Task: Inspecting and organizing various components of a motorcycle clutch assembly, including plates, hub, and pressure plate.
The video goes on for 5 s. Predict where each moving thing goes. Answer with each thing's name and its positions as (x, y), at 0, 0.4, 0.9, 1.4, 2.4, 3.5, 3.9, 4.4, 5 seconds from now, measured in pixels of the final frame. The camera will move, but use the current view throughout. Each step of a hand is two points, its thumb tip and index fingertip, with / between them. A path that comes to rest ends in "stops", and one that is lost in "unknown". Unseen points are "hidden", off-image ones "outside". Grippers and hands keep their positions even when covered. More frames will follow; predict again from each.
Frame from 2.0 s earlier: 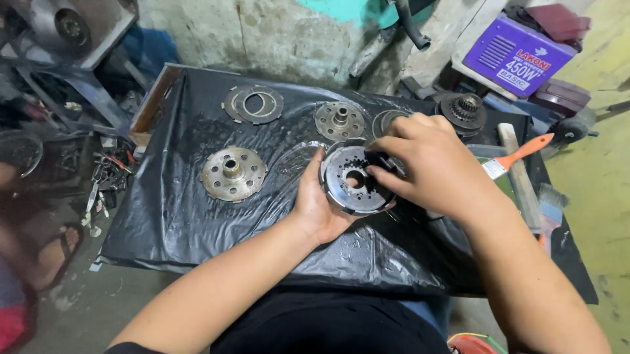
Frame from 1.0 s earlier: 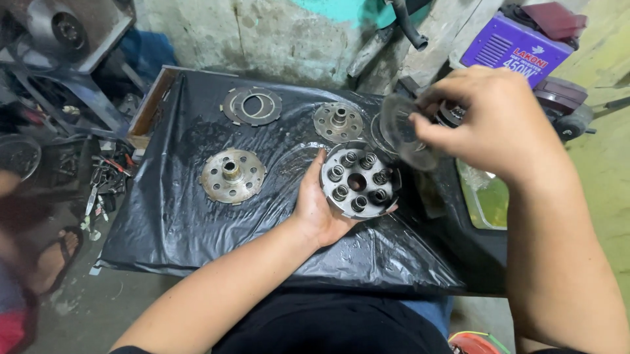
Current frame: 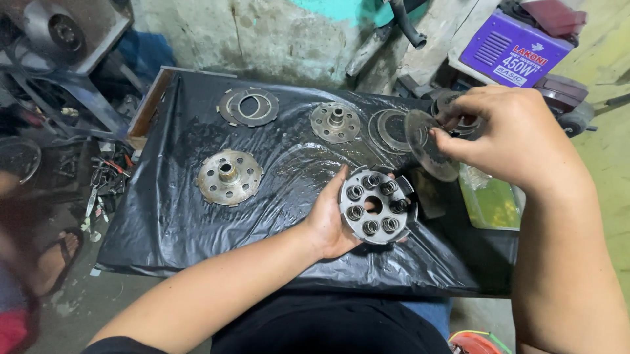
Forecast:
clutch basket with springs: (377, 206) (374, 203) (371, 202) (363, 192) (352, 181) (359, 189) (365, 192) (368, 194) (363, 192)
large steel clutch ring with inner teeth: (431, 147) (404, 176) (371, 200) (363, 189) (353, 178) (360, 185) (364, 190) (367, 193) (357, 99)
small toothed steel plate with pinholes: (431, 147) (404, 176) (371, 200) (363, 189) (354, 177) (360, 185) (365, 191) (366, 193) (358, 99)
left hand: (346, 164)/(393, 176) (344, 162)/(395, 175) (339, 162)/(389, 175) (325, 159)/(375, 170) (316, 151)/(351, 152) (323, 156)/(359, 161) (330, 155)/(371, 165) (330, 158)/(377, 169) (326, 159)/(370, 161)
right hand: (439, 134)/(448, 121) (406, 164)/(418, 153) (375, 185)/(401, 180) (398, 194)/(402, 191) (392, 211)/(400, 219) (400, 185)/(407, 164) (377, 184)/(378, 161) (374, 185)/(382, 159) (369, 87)/(376, 70)

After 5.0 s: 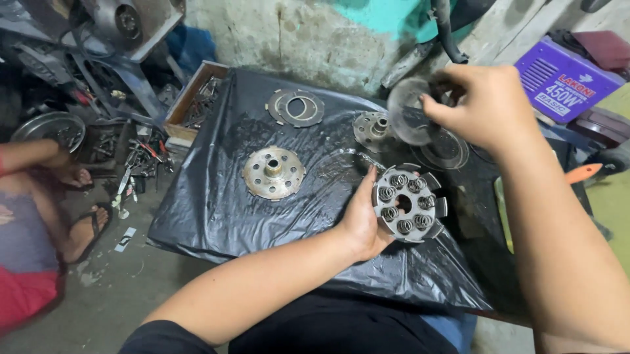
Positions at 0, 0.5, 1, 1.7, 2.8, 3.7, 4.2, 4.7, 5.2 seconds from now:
clutch basket with springs: (408, 204) (388, 179) (384, 172) (314, 122) (233, 159) (235, 195) (251, 215) (312, 218) (380, 199)
large steel clutch ring with inner teeth: (413, 112) (346, 109) hidden hidden (279, 187) (281, 174) (281, 166) (343, 138) (437, 140)
small toothed steel plate with pinholes: (413, 112) (346, 107) (321, 116) hidden hidden hidden hidden hidden hidden
left hand: (375, 167)/(417, 174) (350, 133)/(385, 148) (347, 130)/(381, 139) (274, 84)/(323, 84) (188, 141)/(235, 126) (195, 172)/(245, 163) (217, 182)/(252, 178) (280, 183)/(319, 183) (347, 167)/(392, 172)
right hand: (428, 101)/(435, 86) (356, 104)/(373, 102) (327, 101)/(341, 98) (303, 129)/(306, 119) (275, 158)/(279, 154) (273, 166)/(265, 143) (277, 155)/(260, 128) (359, 127)/(356, 112) (472, 155)/(473, 146)

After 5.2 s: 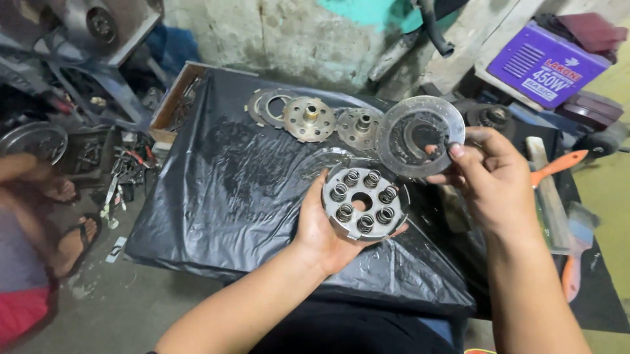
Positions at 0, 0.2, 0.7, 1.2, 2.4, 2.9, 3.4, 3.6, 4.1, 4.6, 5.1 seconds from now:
clutch basket with springs: (364, 201) (379, 189) (367, 161) (371, 163) (370, 162) (375, 163) (376, 165) (377, 166) (375, 165) (375, 165) (369, 161)
large steel clutch ring with inner teeth: (420, 137) (430, 127) (463, 129) (466, 126) (461, 146) (480, 145) (488, 150) (488, 150) (462, 157) (449, 165) (429, 178)
left hand: (329, 170)/(376, 172) (341, 155)/(392, 161) (336, 123)/(373, 134) (339, 118)/(378, 130) (336, 121)/(380, 130) (341, 114)/(383, 130) (344, 117)/(385, 132) (347, 116)/(390, 131) (345, 119)/(384, 132) (345, 118)/(384, 132) (335, 115)/(374, 127)
right hand: (456, 150)/(457, 141) (458, 146)/(459, 135) (487, 138)/(473, 135) (472, 145)/(475, 123) (472, 144)/(465, 133) (549, 145)/(486, 144) (555, 149)/(488, 129) (527, 148)/(500, 135) (474, 138)/(472, 142) (483, 136)/(469, 149) (422, 161)/(425, 158)

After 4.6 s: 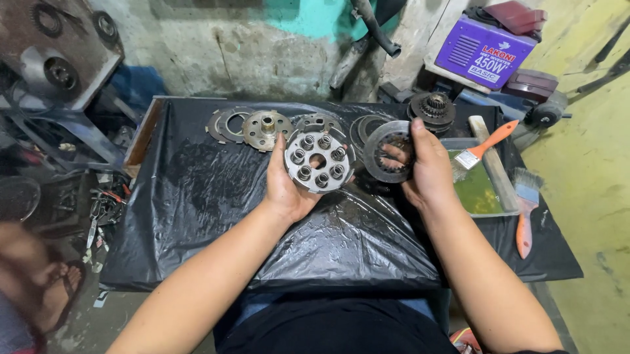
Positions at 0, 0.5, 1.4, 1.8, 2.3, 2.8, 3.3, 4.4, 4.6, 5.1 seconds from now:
clutch basket with springs: (319, 160) (313, 158) (311, 158) (310, 157) (310, 159) (323, 167) stops
large steel clutch ring with inner teeth: (393, 151) (375, 166) (370, 169) (370, 169) (370, 168) (390, 159) (323, 168) stops
left hand: (283, 123)/(321, 130) (275, 121)/(313, 127) (270, 124)/(306, 130) (271, 123)/(306, 130) (271, 123)/(308, 130) (288, 134)/(328, 139) (289, 138)/(335, 144) (288, 135)/(327, 138) stops
right hand: (415, 121)/(407, 135) (366, 152)/(368, 149) (358, 165)/(367, 151) (357, 166)/(370, 151) (370, 158)/(371, 150) (386, 151)/(383, 146) (339, 184)/(333, 182) (337, 203)/(341, 140) (338, 196)/(346, 133) (341, 194)/(342, 138)

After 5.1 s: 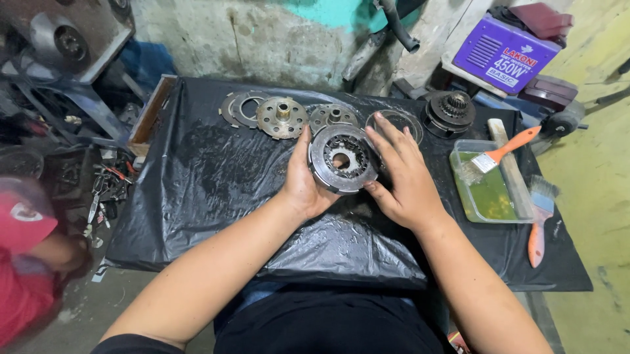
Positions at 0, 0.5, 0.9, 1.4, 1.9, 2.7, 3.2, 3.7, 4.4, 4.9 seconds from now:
right hand: (360, 186)/(365, 129) (354, 197)/(356, 138) (348, 196)/(349, 150) (359, 194)/(359, 154) (402, 172)/(381, 167) (399, 170)/(379, 166) (383, 178)/(368, 156) (349, 198)/(348, 164) (349, 194)/(348, 163) (392, 159)/(383, 126)

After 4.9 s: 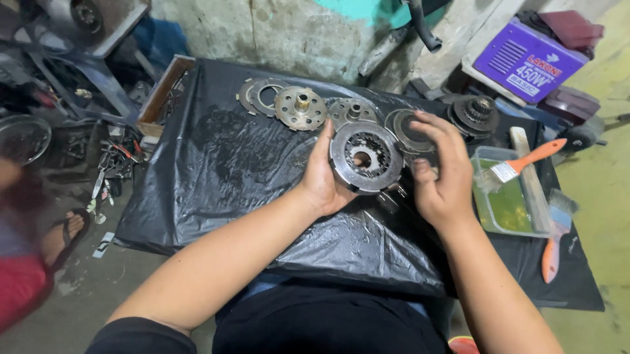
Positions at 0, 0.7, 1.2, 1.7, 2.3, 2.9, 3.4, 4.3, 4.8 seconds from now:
brass-tinted perforated hub plate with shaft: (300, 108) (300, 108) (300, 103) (361, 85) (361, 154) (365, 151) stops
right hand: (420, 160)/(411, 125) (313, 75)/(327, 71) (301, 103)/(302, 92) (377, 91)/(377, 74) (366, 156)/(362, 132) (368, 154)/(378, 135) (368, 153)/(376, 133) (368, 154)/(379, 134) (364, 152)/(371, 131)

